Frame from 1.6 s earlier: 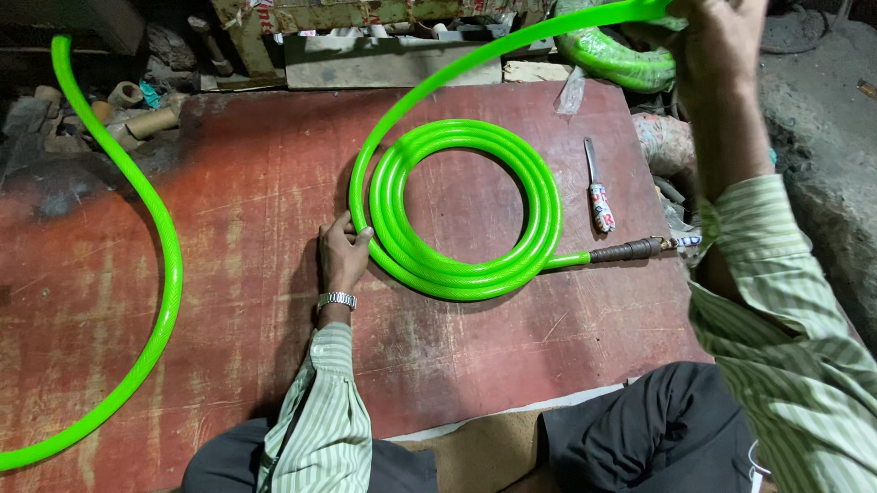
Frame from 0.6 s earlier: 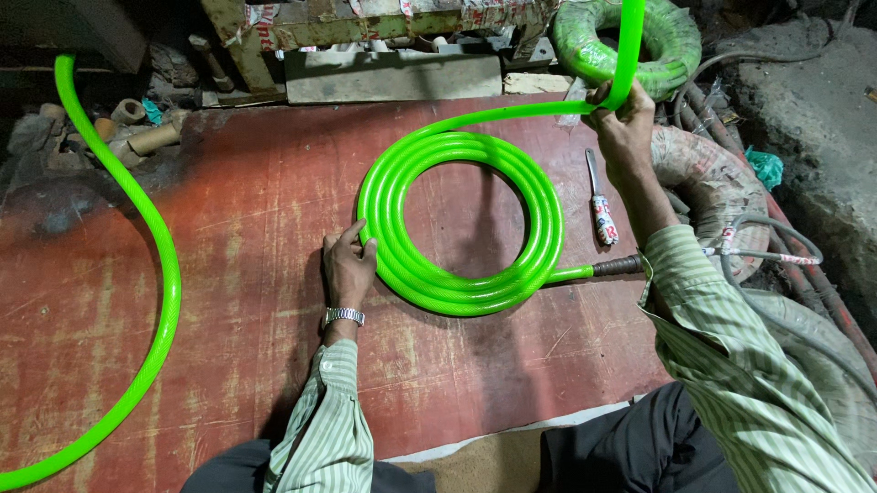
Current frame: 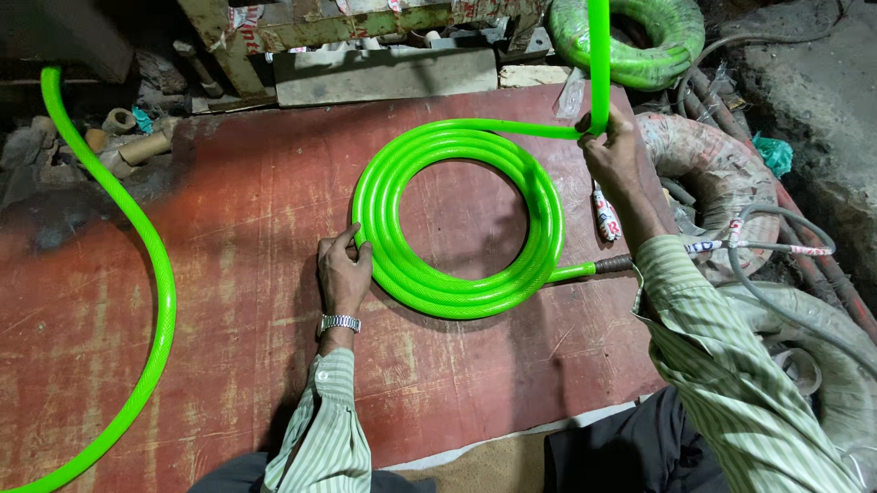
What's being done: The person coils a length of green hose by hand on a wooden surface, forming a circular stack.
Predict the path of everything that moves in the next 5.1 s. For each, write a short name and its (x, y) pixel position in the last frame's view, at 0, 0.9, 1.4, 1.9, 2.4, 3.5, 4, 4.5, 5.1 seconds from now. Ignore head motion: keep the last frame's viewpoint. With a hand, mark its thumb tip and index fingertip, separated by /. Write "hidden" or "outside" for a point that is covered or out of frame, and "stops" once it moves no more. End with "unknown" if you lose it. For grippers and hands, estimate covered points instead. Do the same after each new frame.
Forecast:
bright green hose: (460, 142) (460, 143) (459, 143) (461, 143) (469, 143) (507, 140) (487, 140) (490, 140) (493, 149)
left hand: (367, 247)/(356, 225) (356, 244)/(353, 224) (367, 247)/(361, 226) (366, 246)/(359, 224) (363, 240)/(354, 222) (538, 52)/(503, 31) (448, 134)/(434, 120) (441, 169)/(426, 150) (443, 219)/(431, 201)
right hand: (586, 136)/(582, 123) (574, 180)/(575, 170) (579, 197)/(578, 181) (570, 213)/(575, 189) (601, 231)/(607, 202) (560, 260)/(572, 240) (570, 242)/(570, 232) (558, 235)/(580, 214) (564, 250)/(581, 225)

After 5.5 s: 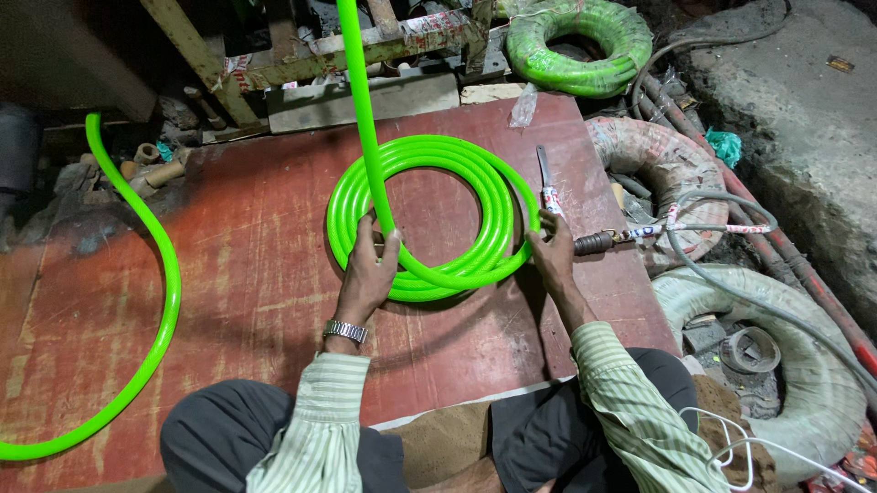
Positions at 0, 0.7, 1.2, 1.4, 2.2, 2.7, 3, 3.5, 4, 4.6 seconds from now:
left hand: (396, 231)/(381, 217) (372, 245)/(367, 227) (367, 254)/(366, 243) (364, 256)/(364, 251) (322, 222)/(325, 231) (322, 230)/(323, 229) (325, 236)/(323, 232) (330, 238)/(320, 235) (328, 247)/(319, 245) (335, 242)/(313, 230)
right hand: (526, 233)/(540, 209) (506, 245)/(523, 221) (503, 249)/(524, 225) (499, 253)/(523, 227) (498, 254)/(524, 228) (497, 260)/(525, 232) (499, 260)/(525, 232) (492, 261)/(526, 234) stops

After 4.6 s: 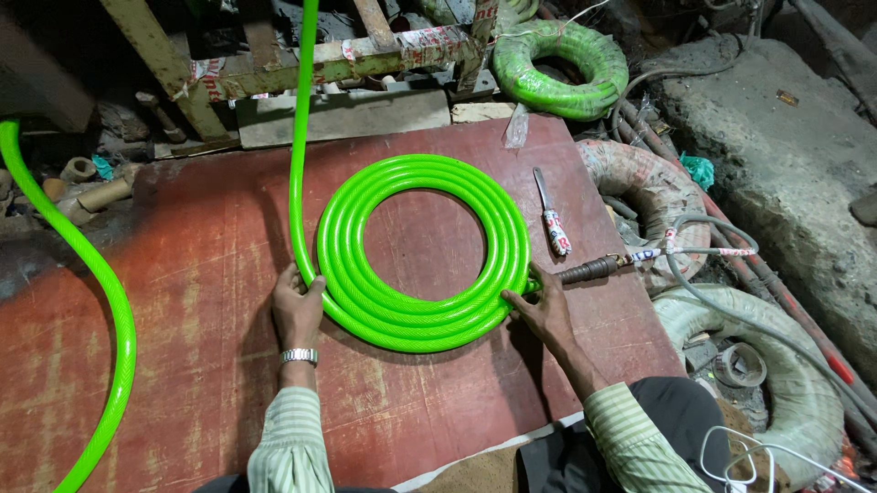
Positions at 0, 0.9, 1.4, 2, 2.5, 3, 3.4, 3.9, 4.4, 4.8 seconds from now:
left hand: (325, 277)/(298, 263) (330, 274)/(326, 238) (313, 277)/(297, 255) (317, 278)/(300, 254) (317, 277)/(305, 258) (317, 276)/(311, 258) stops
right hand: (501, 294)/(531, 263) (479, 94)/(468, 101) outside outside (482, 48)/(485, 23) (477, 87)/(476, 59) (504, 100)/(514, 71) (507, 122)/(515, 96) (503, 139)/(507, 116) (522, 75)/(541, 33)

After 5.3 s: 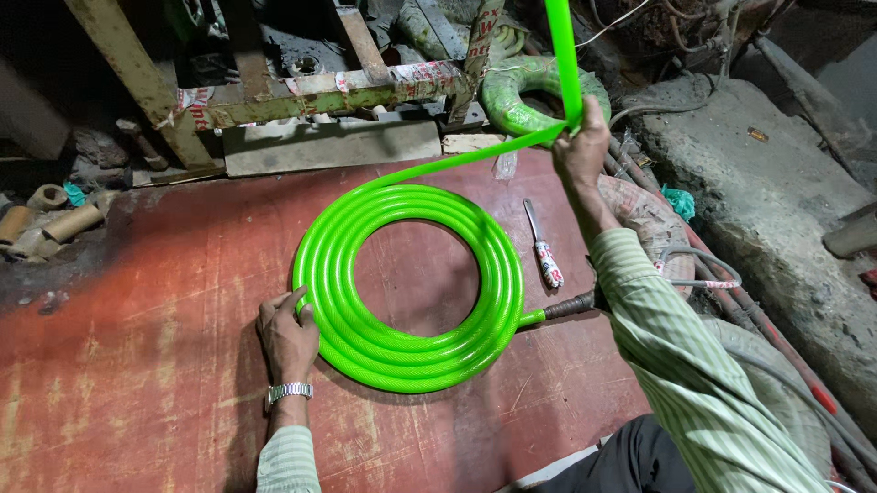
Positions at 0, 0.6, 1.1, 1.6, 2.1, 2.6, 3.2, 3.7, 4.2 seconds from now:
right hand: (566, 129)/(574, 105) (566, 169)/(568, 152) (550, 209)/(551, 194) (538, 233)/(540, 218) (528, 260)/(533, 244) (530, 279)/(532, 254) (524, 305)/(529, 269) (527, 313)/(526, 276) (528, 321)/(528, 286)

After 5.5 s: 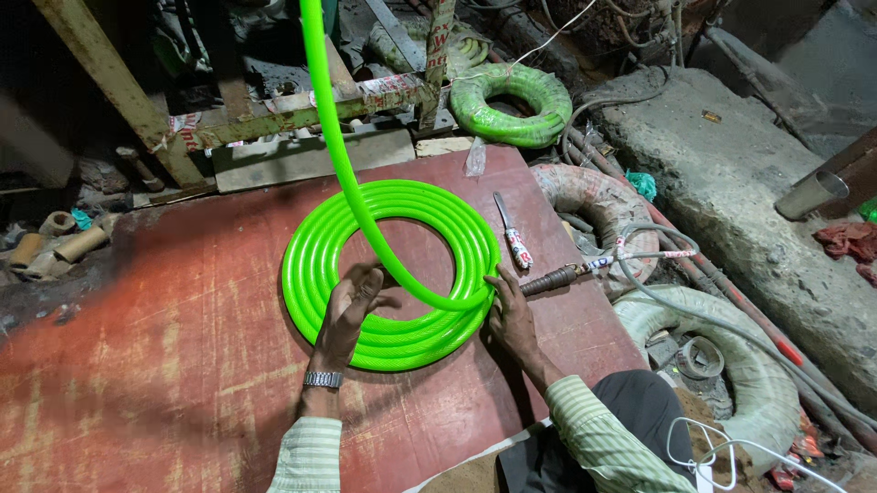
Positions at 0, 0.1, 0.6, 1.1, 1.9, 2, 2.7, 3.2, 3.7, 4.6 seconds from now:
left hand: (379, 270)/(392, 257) (382, 272)/(383, 258) (366, 271)/(361, 284) (365, 293)/(359, 282) (317, 268)/(303, 262) (311, 273)/(303, 265) (312, 304)/(292, 285) (314, 312)/(302, 303) (307, 306)/(298, 311) (291, 297)/(273, 284)
right hand: (496, 309)/(483, 278) (497, 308)/(482, 277) (505, 293)/(494, 268) (488, 290)/(504, 271) (485, 292)/(506, 269) (486, 292)/(506, 269) (485, 295)/(508, 268) (484, 296)/(506, 268) (485, 298)/(507, 269) (437, 377)/(419, 348)

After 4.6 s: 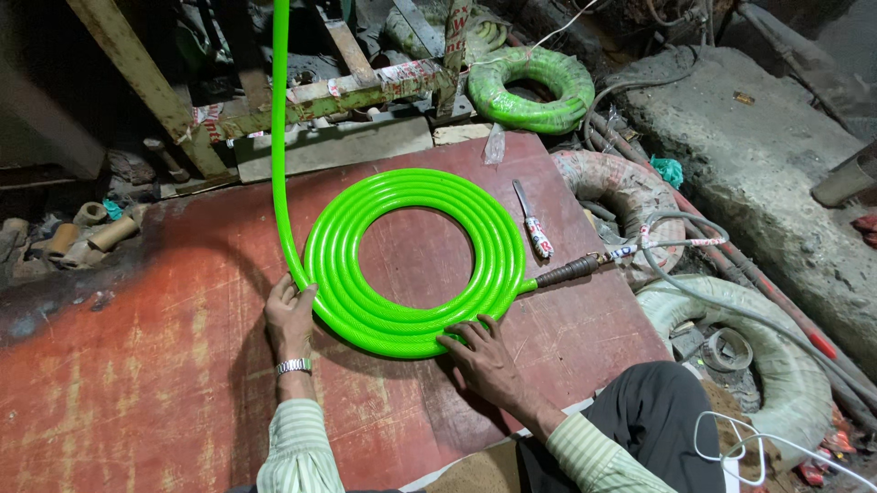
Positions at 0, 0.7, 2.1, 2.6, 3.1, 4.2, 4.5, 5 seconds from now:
bright green hose: (415, 188) (413, 188) (398, 188) (383, 191) (387, 189) (399, 187) stops
left hand: (313, 285)/(295, 273) (312, 284)/(289, 259) (316, 284)/(291, 252) (314, 285)/(302, 261) (316, 284)/(306, 265) stops

